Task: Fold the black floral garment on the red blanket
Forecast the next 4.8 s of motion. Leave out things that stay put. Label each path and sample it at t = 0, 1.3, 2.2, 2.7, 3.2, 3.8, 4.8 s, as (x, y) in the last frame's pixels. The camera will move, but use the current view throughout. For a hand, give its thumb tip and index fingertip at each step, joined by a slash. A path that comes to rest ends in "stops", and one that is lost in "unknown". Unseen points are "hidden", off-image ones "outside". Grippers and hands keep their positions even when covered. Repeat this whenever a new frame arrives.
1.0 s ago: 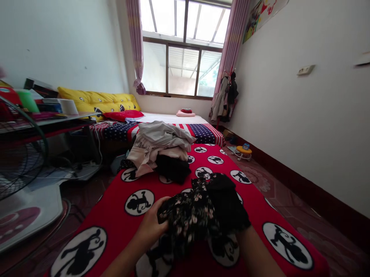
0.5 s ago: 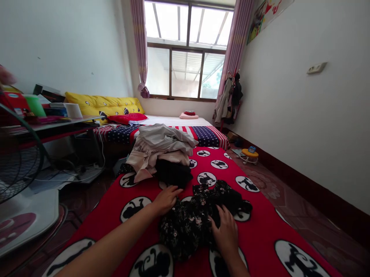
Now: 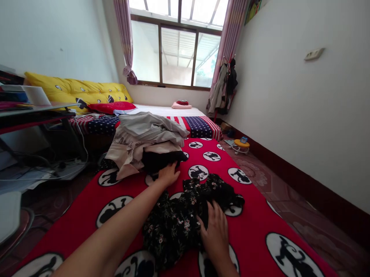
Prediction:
black floral garment: (186, 218) (152, 228) (133, 268) (191, 220) (187, 223) (181, 252) (181, 241)
left hand: (180, 171)/(177, 161) (116, 224)/(110, 209) (100, 228)/(110, 216) (119, 239)/(122, 234) (123, 240)/(129, 233) (136, 251)/(136, 224) (100, 241)/(120, 219)
right hand: (199, 215)/(207, 201) (207, 217)/(209, 208) (196, 235)/(192, 225) (204, 222)/(210, 203) (193, 205)/(194, 200) (190, 206)/(190, 206) (122, 269)/(116, 263)

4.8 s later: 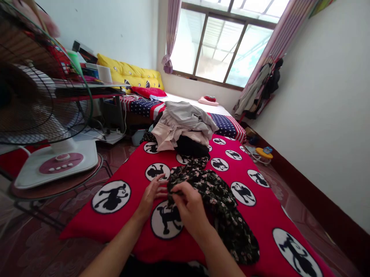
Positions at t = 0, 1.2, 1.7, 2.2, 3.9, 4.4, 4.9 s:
black floral garment: (211, 199) (192, 202) (192, 201) (191, 204) (200, 176) (196, 189) (194, 200)
left hand: (158, 182)/(165, 175) (170, 195)/(174, 186) (167, 198)/(175, 186) (169, 198)/(175, 188) (155, 145)/(154, 142) (168, 208)/(173, 197) (170, 195)/(167, 200)
right hand: (176, 199)/(173, 194) (192, 189)/(190, 183) (191, 185)/(189, 184) (191, 186)/(190, 181) (285, 192)/(280, 181) (216, 218)/(209, 209) (218, 210)/(215, 210)

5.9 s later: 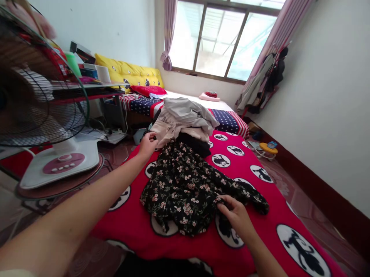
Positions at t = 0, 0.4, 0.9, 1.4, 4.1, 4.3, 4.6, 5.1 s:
black floral garment: (188, 189) (188, 185) (191, 182) (187, 187) (183, 211) (189, 196) (193, 203) (195, 201)
left hand: (162, 136)/(160, 132) (153, 191)/(145, 194) (173, 223)/(185, 207) (143, 178)/(146, 180) (136, 163)/(138, 158) (170, 140)/(171, 137) (172, 173)/(174, 160) (162, 182)/(162, 172)
right hand: (218, 202)/(216, 204) (240, 190)/(237, 190) (208, 220)/(204, 210) (202, 214)/(200, 206) (269, 203)/(267, 210) (262, 164)/(261, 163) (248, 193)/(253, 184) (268, 212)/(267, 206)

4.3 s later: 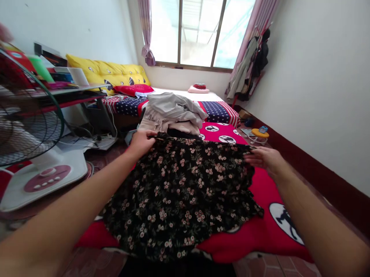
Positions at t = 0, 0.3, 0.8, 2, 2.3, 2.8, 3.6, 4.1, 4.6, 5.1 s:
black floral garment: (182, 192) (188, 198) (190, 196) (189, 198) (196, 197) (204, 194) (203, 197) (196, 200) (196, 198) (190, 197)
left hand: (156, 139)/(157, 136) (164, 172)/(164, 159) (155, 183)/(154, 172) (147, 178)/(145, 170) (159, 191)/(164, 183) (153, 173)/(148, 160) (163, 187)/(164, 183) (133, 192)/(128, 198) (150, 169)/(146, 164) (138, 168)/(138, 164)
right hand: (250, 149)/(249, 149) (240, 180)/(244, 170) (260, 194)/(258, 189) (233, 169)/(231, 166) (192, 180)/(191, 177) (180, 188)/(178, 182) (180, 187)/(178, 183) (190, 189)/(187, 185) (196, 194)/(194, 190) (209, 165)/(211, 157)

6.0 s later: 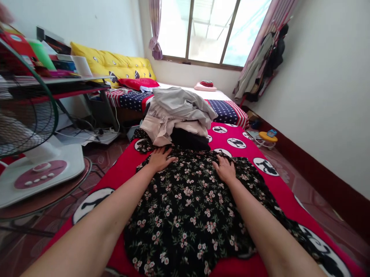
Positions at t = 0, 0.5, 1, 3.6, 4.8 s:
black floral garment: (194, 204) (193, 204) (200, 209) (200, 195) (196, 197)
left hand: (175, 158)/(171, 149) (157, 189)/(161, 175) (147, 271)/(156, 264) (149, 216)/(166, 213) (144, 225)/(153, 226)
right hand: (214, 162)/(217, 156) (240, 180)/(238, 172) (238, 256)/(232, 249) unknown

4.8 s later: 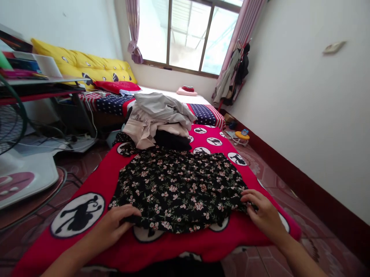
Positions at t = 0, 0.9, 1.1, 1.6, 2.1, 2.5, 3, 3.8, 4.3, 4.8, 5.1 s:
black floral garment: (179, 189) (181, 190) (177, 187) (176, 186) (173, 184) (176, 184) (179, 192) (181, 181) (179, 185) (180, 186) (184, 187)
left hand: (131, 221)/(140, 220) (190, 235)/(182, 192) (158, 196)/(158, 188) (171, 239)/(171, 228) (116, 192)/(111, 191) (146, 209)/(141, 202) (113, 238)/(106, 229) (149, 183)/(150, 177) (136, 229)/(137, 231) (105, 206)/(103, 200) (97, 192)/(92, 195)
right hand: (249, 205)/(242, 202) (196, 206)/(194, 206) (209, 200)/(204, 194) (237, 203)/(230, 198) (243, 195)/(242, 192) (249, 214)/(250, 204) (279, 210)/(275, 205) (246, 176)/(246, 177) (248, 192)/(249, 195) (208, 186)/(206, 186) (184, 195)/(183, 198)

